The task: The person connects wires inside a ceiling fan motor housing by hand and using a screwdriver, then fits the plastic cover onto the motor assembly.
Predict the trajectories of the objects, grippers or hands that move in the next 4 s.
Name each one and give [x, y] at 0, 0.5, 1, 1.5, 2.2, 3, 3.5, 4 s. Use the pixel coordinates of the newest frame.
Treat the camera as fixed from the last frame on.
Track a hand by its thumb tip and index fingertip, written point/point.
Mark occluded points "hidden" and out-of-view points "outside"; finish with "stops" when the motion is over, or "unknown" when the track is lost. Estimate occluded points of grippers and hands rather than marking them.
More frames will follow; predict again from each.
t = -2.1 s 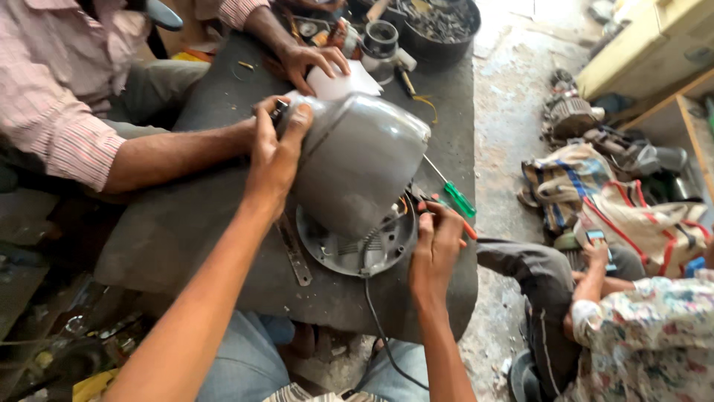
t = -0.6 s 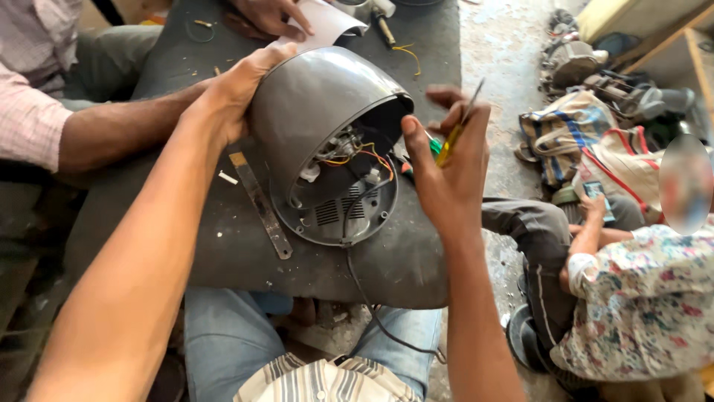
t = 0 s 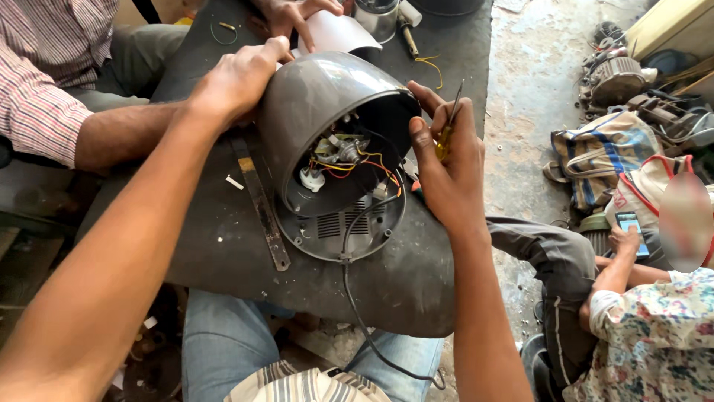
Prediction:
small yellow screwdriver: [446, 132] [431, 171] [383, 128] [386, 124] [396, 149] [424, 180] [404, 176] [353, 131]
left hand: [282, 56]/[288, 54] [313, 51]/[311, 49] [310, 45]/[309, 53] [310, 47]/[309, 51] [305, 45]/[304, 61] [309, 50]/[310, 58] [310, 47]/[312, 61] [309, 45]/[314, 60]
right hand: [416, 118]/[443, 131] [403, 136]/[421, 150] [358, 131]/[379, 142] [358, 120]/[378, 135] [364, 133]/[391, 154] [389, 163]/[412, 182] [370, 152]/[387, 153] [343, 133]/[352, 126]

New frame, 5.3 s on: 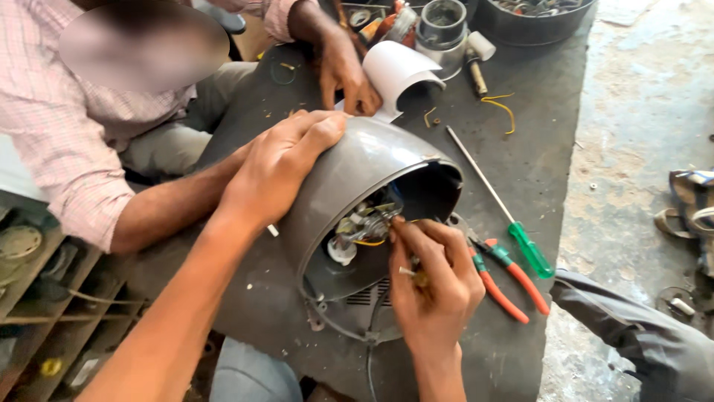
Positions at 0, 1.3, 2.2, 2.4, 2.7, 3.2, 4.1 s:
grey dome motor housing: [366, 203] [334, 194] [363, 204] [365, 205] [364, 197] [367, 202] [365, 203]
small yellow screwdriver: [415, 274] [482, 303] [464, 292] [456, 295] [380, 304] [377, 283] [434, 327]
left hand: [329, 121]/[339, 117] [305, 117]/[330, 123] [308, 138]/[324, 127] [317, 141]/[334, 124] [317, 128]/[335, 124] [323, 146]/[341, 127] [322, 134]/[334, 126]
right hand: [395, 235]/[402, 220] [483, 257]/[479, 253] [458, 260]/[455, 255] [450, 262]/[447, 254] [374, 291]/[367, 261] [364, 276]/[356, 247] [408, 306]/[422, 306]

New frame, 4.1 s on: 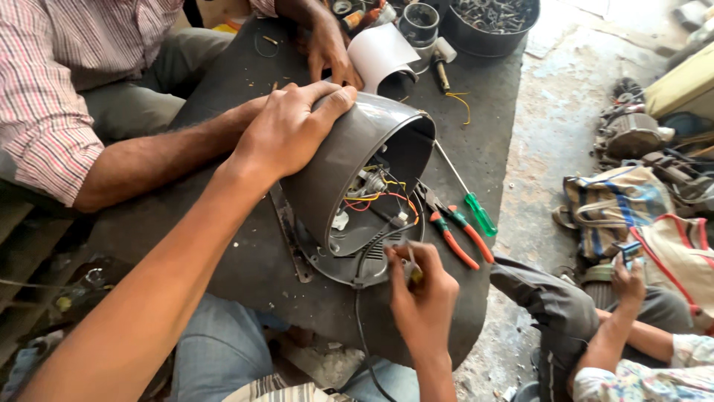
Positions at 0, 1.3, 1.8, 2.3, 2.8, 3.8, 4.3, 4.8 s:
grey dome motor housing: [357, 168] [423, 140] [436, 141] [360, 145] [372, 141] [350, 127] stops
round grey vented cover: [359, 248] [359, 248] [340, 229] [305, 247] [293, 256] [289, 240] stops
small yellow screwdriver: [413, 268] hidden [527, 167] [456, 177] [453, 218] [391, 252] [369, 255] [356, 246]
white wire connector: [399, 219] [399, 219] [399, 219] [399, 219] [399, 219] [399, 219] [343, 213] [342, 208]
left hand: [348, 93]/[344, 94] [316, 148]/[314, 131] [300, 221]/[295, 173] [260, 242]/[251, 200] [244, 254]/[236, 214] [297, 258]/[296, 231] [336, 216]/[327, 199] [340, 214]/[334, 196]
right hand: [392, 253]/[402, 253] [510, 173]/[513, 155] [513, 150]/[514, 167] [446, 156]/[449, 155] [431, 197]/[448, 180] [384, 249]/[389, 225] [362, 249]/[366, 226] [349, 243]/[349, 224]

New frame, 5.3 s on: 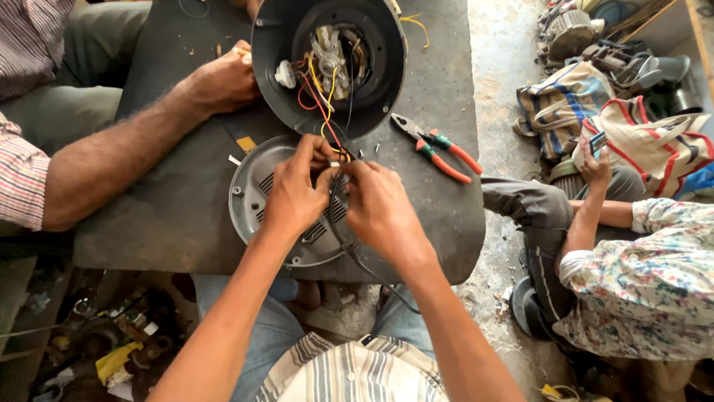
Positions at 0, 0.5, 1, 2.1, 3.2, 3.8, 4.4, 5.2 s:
grey dome motor housing: [328, 65] [328, 65] [328, 65] [328, 65] [350, 69] [382, 78] [387, 88] [382, 92]
small yellow screwdriver: [350, 176] [343, 180] hidden [349, 180] [368, 196] [373, 201] [370, 206] [361, 194]
white wire connector: [335, 164] [334, 165] [338, 166] [337, 164] [350, 173] stops
left hand: [336, 169]/[326, 151] [334, 168]/[326, 152] [337, 169]/[331, 151] [337, 170]/[333, 151] [294, 99]/[271, 59] [318, 101]/[303, 50] [320, 103]/[317, 49] [316, 112]/[310, 64]
right hand: [352, 183]/[343, 166] [348, 194]/[343, 170] [358, 178]/[346, 168] [355, 189]/[348, 174] [362, 195]/[358, 176] [366, 198]/[364, 177] [363, 204]/[360, 184] [368, 202]/[365, 177]

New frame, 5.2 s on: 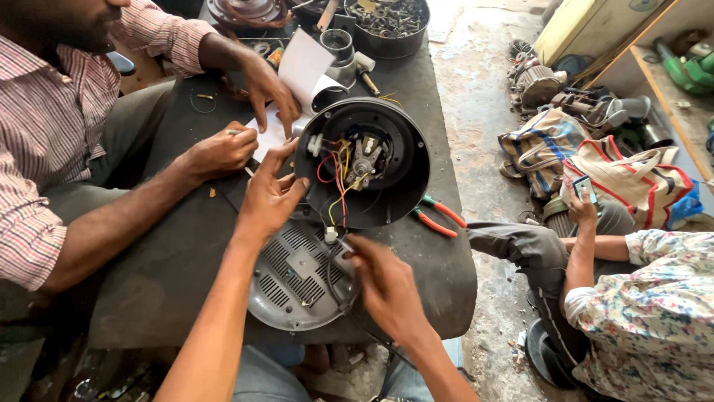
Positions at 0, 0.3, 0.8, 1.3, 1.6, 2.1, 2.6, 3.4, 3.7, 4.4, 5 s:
grey dome motor housing: [361, 162] [354, 161] [364, 168] [379, 182] [380, 177] [399, 168] [391, 169] [413, 169] [407, 166] [399, 164] [399, 164]
round grey vented cover: [299, 272] [299, 272] [299, 272] [299, 272] [299, 272] [299, 272] [306, 272] [314, 278] [318, 276] [322, 281] [315, 276]
small yellow screwdriver: [350, 255] hidden hidden hidden hidden [485, 164] [466, 169] [491, 166] [485, 161] [484, 217] [389, 284]
orange-handled pliers: [435, 214] [435, 214] [430, 179] hidden hidden hidden hidden [327, 185] [327, 185] [327, 185] hidden
left hand: [306, 183]/[298, 143] [304, 182]/[292, 143] [312, 188]/[305, 153] [323, 193]/[321, 158] [326, 191]/[319, 153] [322, 190]/[314, 158] [257, 243]/[274, 209] [262, 245]/[282, 212] [266, 246]/[282, 214] [265, 252]/[276, 223] [343, 260]/[324, 209]
right hand: [357, 261]/[353, 239] [424, 228]/[451, 196] [418, 182]/[422, 158] [405, 148]/[400, 139] [391, 134]/[391, 116] [473, 160]/[463, 154] [448, 168]/[452, 140] [465, 173]/[462, 169] [459, 167]/[459, 168] [462, 207]/[465, 197] [378, 283]/[377, 257]

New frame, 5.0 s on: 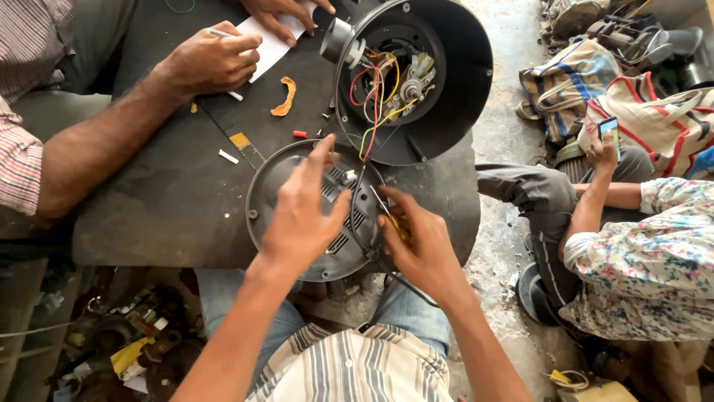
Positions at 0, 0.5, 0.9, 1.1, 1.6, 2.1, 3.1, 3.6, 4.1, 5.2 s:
small yellow screwdriver: [393, 221] [377, 198] [374, 191] [368, 187] [366, 185] [371, 185] [363, 190] [363, 186] [362, 185] [382, 199]
left hand: [346, 193]/[327, 134] [356, 179]/[343, 128] [355, 177]/[340, 128] [352, 176]/[339, 128] [346, 177]/[338, 132] [346, 179]/[337, 132] [343, 174]/[326, 140] [348, 177]/[333, 156] [341, 179]/[337, 159] [357, 177]/[352, 162]
right hand: [382, 219]/[382, 193] [375, 202]/[372, 183] [376, 193]/[366, 181] [372, 190]/[361, 180] [370, 207]/[358, 183] [373, 192]/[361, 181] [367, 200]/[361, 179] [355, 181]/[360, 181] [361, 173]/[362, 175] [370, 190]/[372, 181]

